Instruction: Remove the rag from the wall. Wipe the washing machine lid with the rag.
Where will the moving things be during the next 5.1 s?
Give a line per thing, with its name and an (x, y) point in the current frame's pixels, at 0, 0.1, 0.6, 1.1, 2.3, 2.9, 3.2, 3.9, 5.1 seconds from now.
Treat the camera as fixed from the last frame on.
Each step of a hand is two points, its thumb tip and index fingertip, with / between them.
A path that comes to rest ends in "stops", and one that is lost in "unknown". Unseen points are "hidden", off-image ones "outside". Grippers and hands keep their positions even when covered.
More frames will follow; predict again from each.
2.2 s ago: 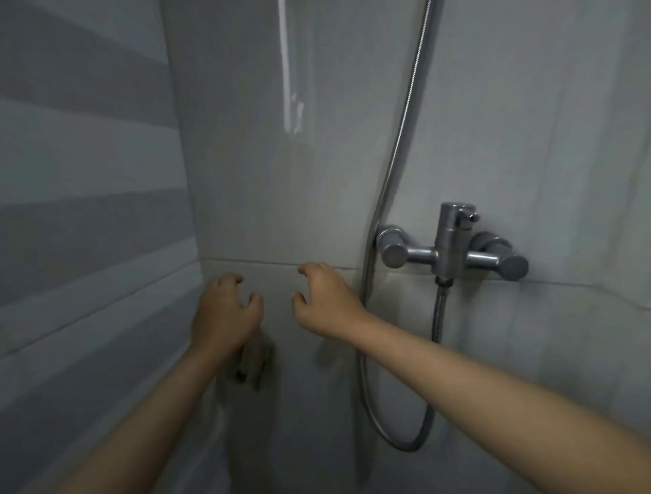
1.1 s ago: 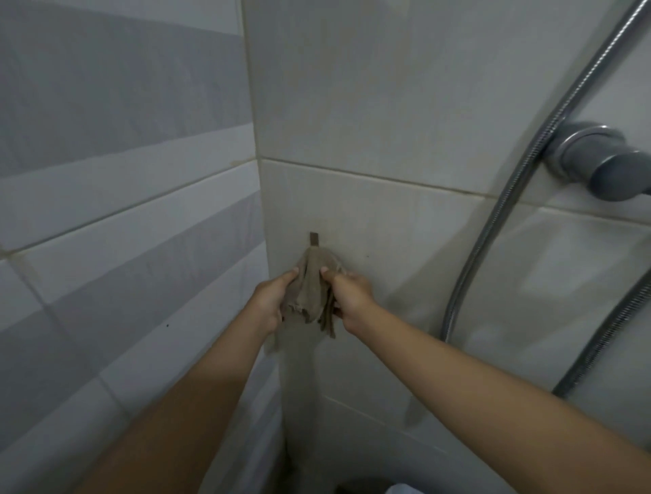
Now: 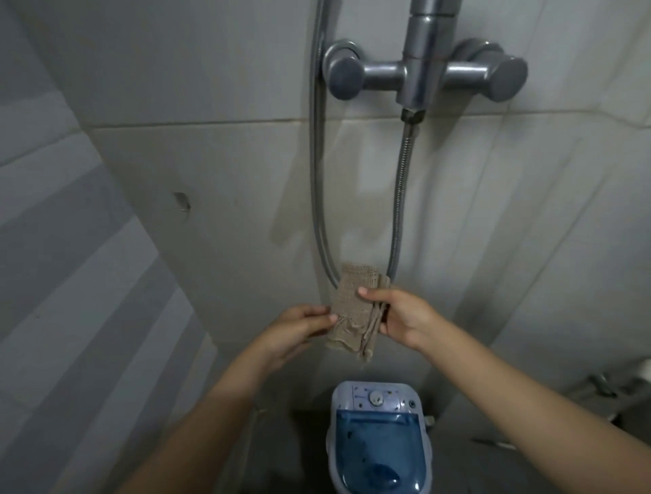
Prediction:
beige rag: (358, 311) (371, 316) (407, 351) (401, 371) (368, 400) (345, 405) (343, 429) (343, 468) outside
left hand: (335, 319)/(337, 314) (354, 328)/(360, 325) (387, 340)/(397, 338) (393, 376)/(389, 371) (338, 491)/(327, 417) (337, 488)/(340, 423) (338, 491)/(339, 428) (338, 479)/(335, 421) outside/(343, 430)
right hand: (355, 295)/(349, 289) (368, 306)/(363, 295) (427, 359)/(409, 336) (398, 362)/(396, 358) (365, 393)/(363, 382) (340, 410)/(335, 404) (336, 435)/(330, 422) (341, 482)/(330, 464) outside

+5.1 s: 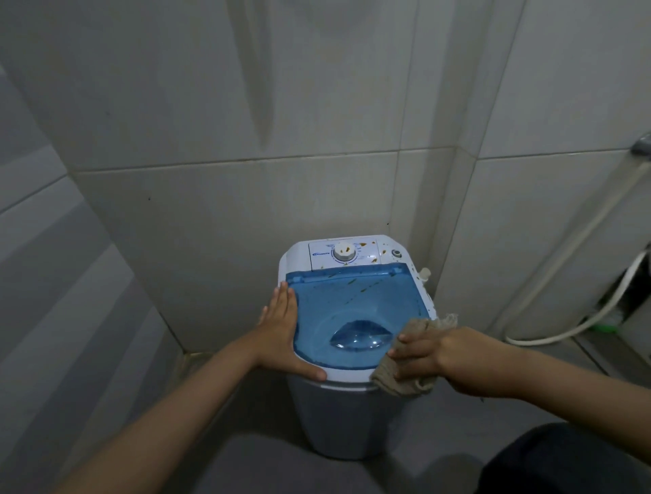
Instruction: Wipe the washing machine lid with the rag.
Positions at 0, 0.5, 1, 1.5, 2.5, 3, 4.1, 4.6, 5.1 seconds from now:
beige rag: (410, 356) (390, 242) (399, 261) (412, 296) (362, 358) (395, 244) (417, 302) (409, 344) (377, 376)
right hand: (440, 361)/(399, 376) (402, 250)/(387, 227) (420, 277)/(397, 255) (427, 315)/(411, 288) (380, 383)/(362, 361) (410, 258)/(404, 253) (432, 325)/(419, 304) (426, 391)/(407, 344) (392, 407)/(368, 362)

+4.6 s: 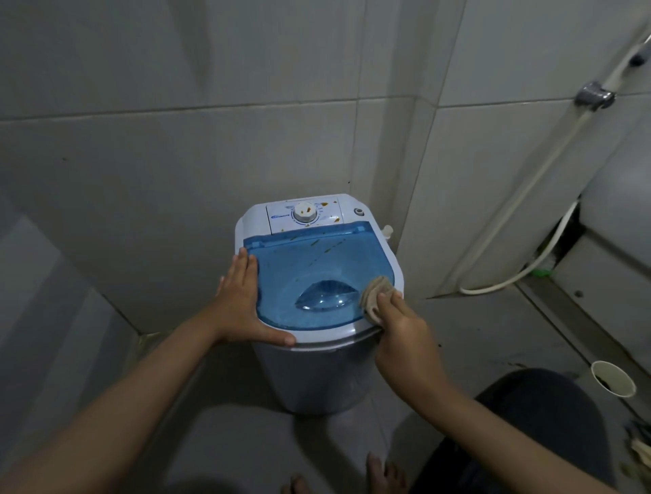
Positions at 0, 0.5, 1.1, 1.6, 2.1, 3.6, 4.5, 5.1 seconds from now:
beige rag: (375, 298) (346, 332) (270, 200) (251, 223) (239, 226) (283, 189) (335, 220) (331, 197)
right hand: (393, 341)/(373, 300) (362, 359)/(336, 319) (301, 218)/(283, 208) (273, 221)/(259, 215) (257, 219)/(248, 218) (301, 185)/(278, 182) (361, 225)/(332, 213) (347, 206)/(333, 194)

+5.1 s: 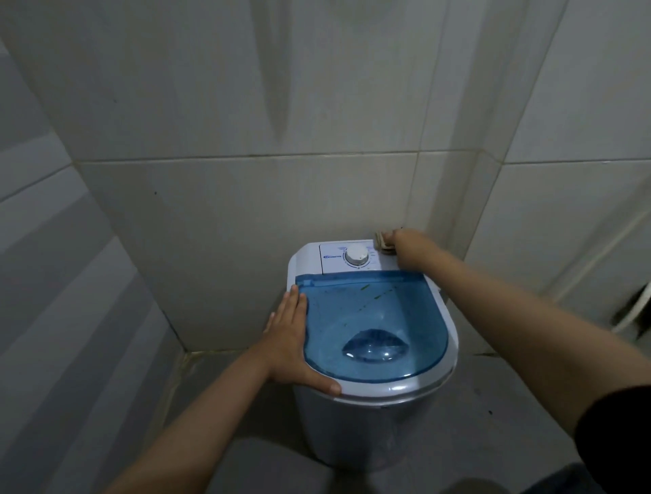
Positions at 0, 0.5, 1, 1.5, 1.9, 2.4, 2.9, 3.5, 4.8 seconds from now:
beige rag: (384, 242) (383, 265) (321, 278) (378, 262) (345, 252) (355, 264) (305, 266) (330, 311) (354, 278)
right hand: (401, 253)/(386, 239) (407, 257)/(384, 261) (353, 278)/(315, 271) (401, 259)/(376, 257) (375, 260)/(339, 239) (387, 272)/(359, 263) (334, 274)/(305, 253) (348, 337)/(311, 303) (386, 285)/(350, 270)

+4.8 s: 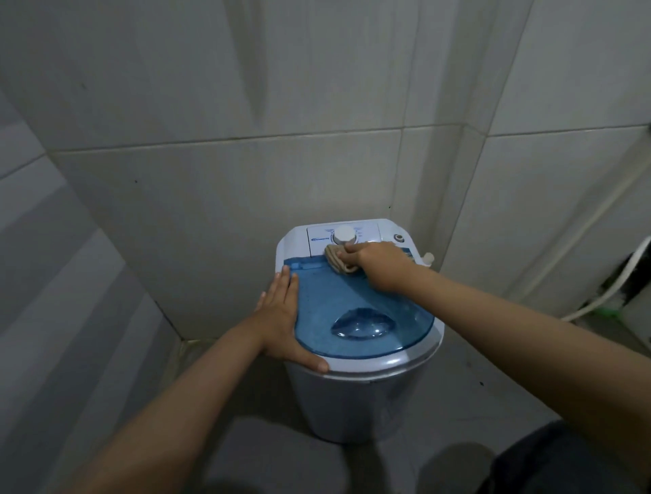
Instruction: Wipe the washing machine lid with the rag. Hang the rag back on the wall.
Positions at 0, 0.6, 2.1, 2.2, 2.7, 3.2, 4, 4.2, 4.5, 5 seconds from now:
beige rag: (341, 259) (364, 307) (397, 309) (395, 319) (336, 332) (333, 316) (371, 328) (373, 281) (359, 256) (354, 213)
left hand: (329, 368)/(297, 269) (329, 370)/(298, 270) (330, 370)/(299, 271) (329, 371)/(298, 270) (329, 372)/(297, 269) (327, 370)/(295, 271) (331, 369)/(293, 270) (345, 363)/(305, 267) (333, 239)/(333, 235) (345, 188)/(326, 174)
right hand: (373, 264)/(337, 251) (397, 319)/(358, 300) (418, 337)/(394, 290) (408, 346)/(391, 299) (362, 335)/(327, 315) (342, 339)/(307, 324) (403, 320)/(357, 322) (377, 275)/(360, 267) (366, 251)/(349, 233) (357, 178)/(347, 195)

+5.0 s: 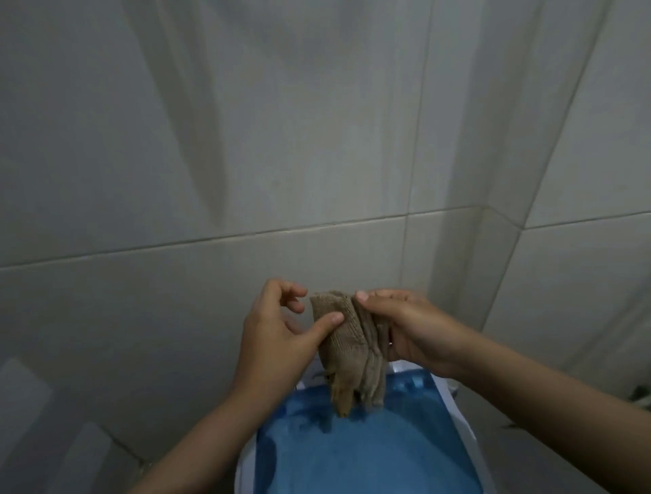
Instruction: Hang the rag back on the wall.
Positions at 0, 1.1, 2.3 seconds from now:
beige rag: (352, 348) hidden outside

